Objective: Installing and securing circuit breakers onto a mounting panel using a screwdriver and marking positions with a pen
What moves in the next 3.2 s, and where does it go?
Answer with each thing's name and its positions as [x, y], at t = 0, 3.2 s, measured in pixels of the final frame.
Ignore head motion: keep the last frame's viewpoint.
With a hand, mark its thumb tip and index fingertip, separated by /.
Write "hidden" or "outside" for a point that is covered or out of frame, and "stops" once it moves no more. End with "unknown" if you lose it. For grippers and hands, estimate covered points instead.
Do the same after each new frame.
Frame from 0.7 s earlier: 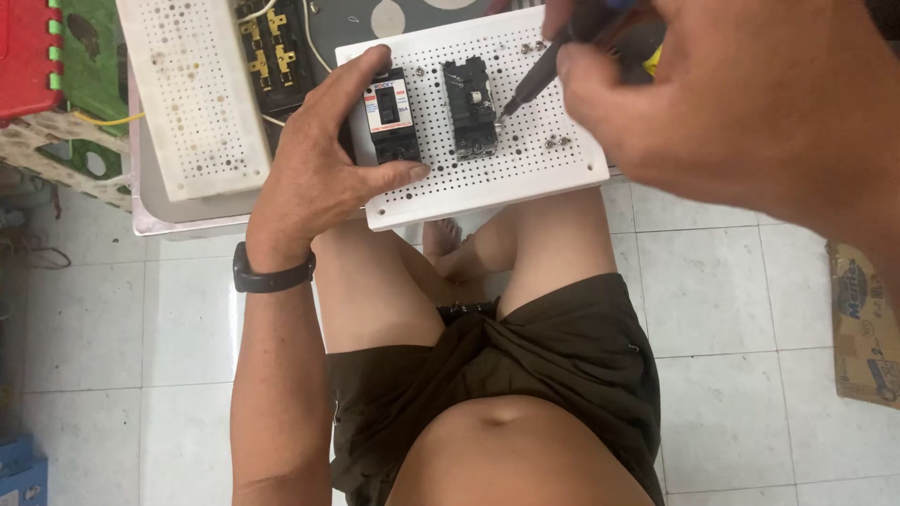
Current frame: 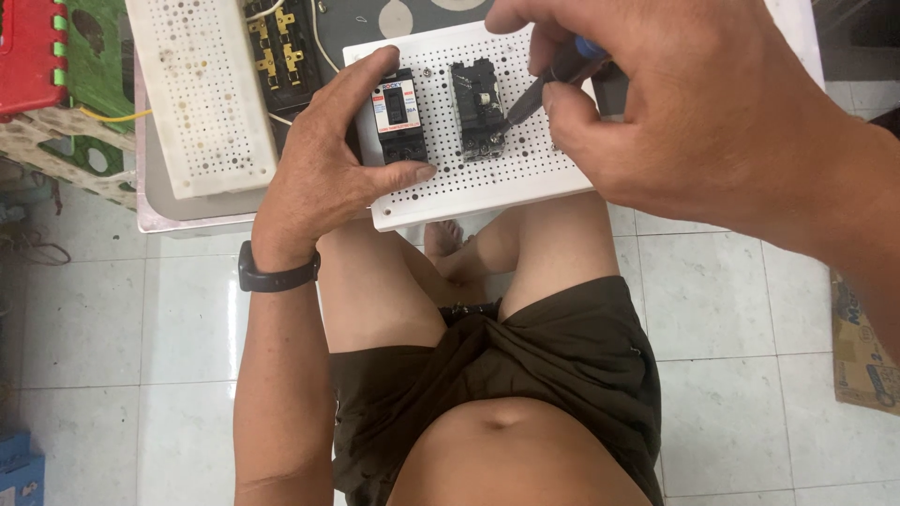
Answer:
right hand: [581, 84]/[512, 29] [501, 80]/[540, 51]

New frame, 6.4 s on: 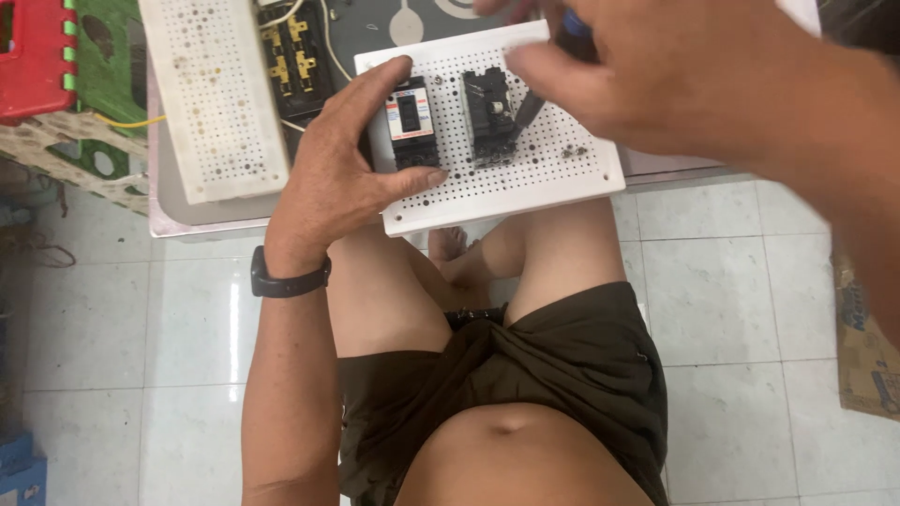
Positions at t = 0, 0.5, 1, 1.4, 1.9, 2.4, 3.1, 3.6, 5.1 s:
black screwdriver with blue cap: [540, 90] [568, 86] [557, 90] [559, 92] [565, 84] [544, 95] [535, 101] [556, 75] [558, 56]
right hand: [533, 61]/[491, 10] [574, 85]/[591, 67] [537, 90]/[587, 59] [546, 82]/[609, 64] [567, 95]/[598, 78] [513, 77]/[552, 74] [517, 52]/[519, 35] [538, 92]/[481, 36] [522, 63]/[528, 53]

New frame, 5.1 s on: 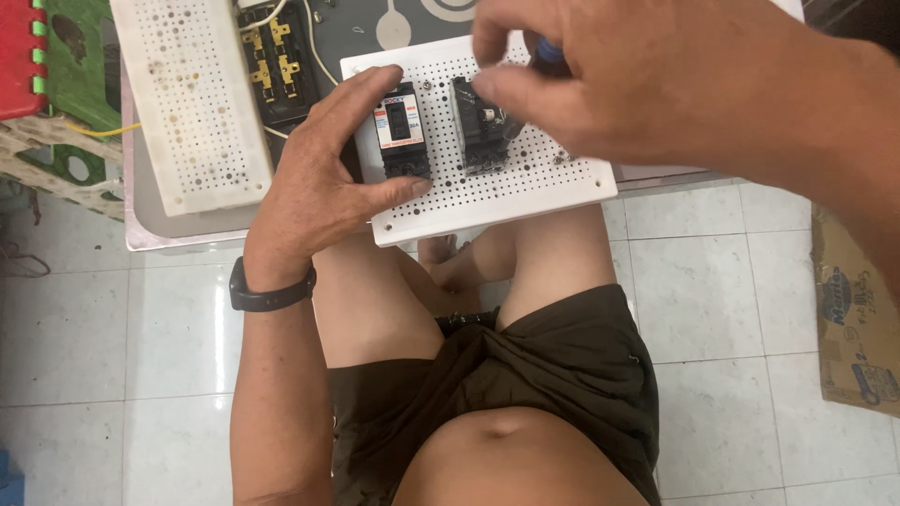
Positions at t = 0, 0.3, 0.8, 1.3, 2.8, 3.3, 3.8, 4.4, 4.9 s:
right hand: [501, 74]/[507, 64] [501, 88]/[490, 70] [521, 65]/[531, 66] [507, 98]/[474, 37] [523, 85]/[482, 33] [506, 61]/[503, 49] [522, 74]/[466, 13] [493, 67]/[484, 41] [511, 77]/[475, 30]

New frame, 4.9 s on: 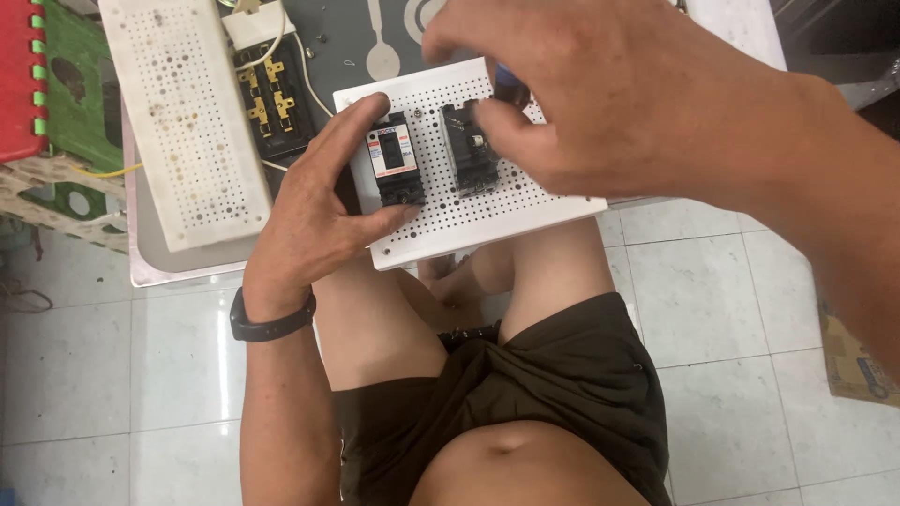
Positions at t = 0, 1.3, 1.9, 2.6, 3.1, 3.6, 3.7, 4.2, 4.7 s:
black screwdriver with blue cap: [508, 90] [551, 318] [542, 309] [538, 306] [528, 315] [537, 330] [531, 333] [550, 335] [552, 334]
black circuit breaker with white label: hidden outside outside outside outside outside [551, 2] [588, 86] [587, 82]
left hand: [408, 212]/[382, 99] [429, 205]/[401, 96] [439, 192]/[389, 96] outside unknown
right hand: [493, 107]/[457, 64] [567, 316]/[570, 315] [563, 297]/[552, 300] [544, 304]/[538, 305] [550, 300]/[532, 302] [553, 302]/[537, 315] [551, 309]/[535, 314] [562, 312]/[549, 315] [561, 309]/[550, 315]

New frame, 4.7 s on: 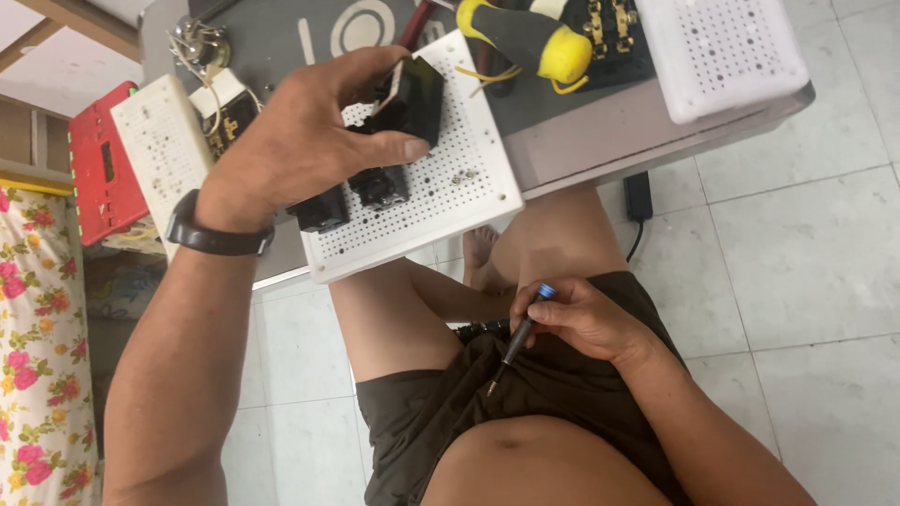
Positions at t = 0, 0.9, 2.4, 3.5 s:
black screwdriver with blue cap: [520, 337] [524, 337] [612, 137] [394, 125]
black circuit breaker with white label: [409, 101] [431, 106] [427, 128] [415, 142]
left hand: [420, 151]/[399, 50] [439, 156]/[415, 54] [464, 184]/[433, 81] [430, 186]/[427, 122]
right hand: [529, 310]/[519, 316] [532, 312]/[520, 318] [621, 90]/[636, 91] [377, 96]/[329, 100]

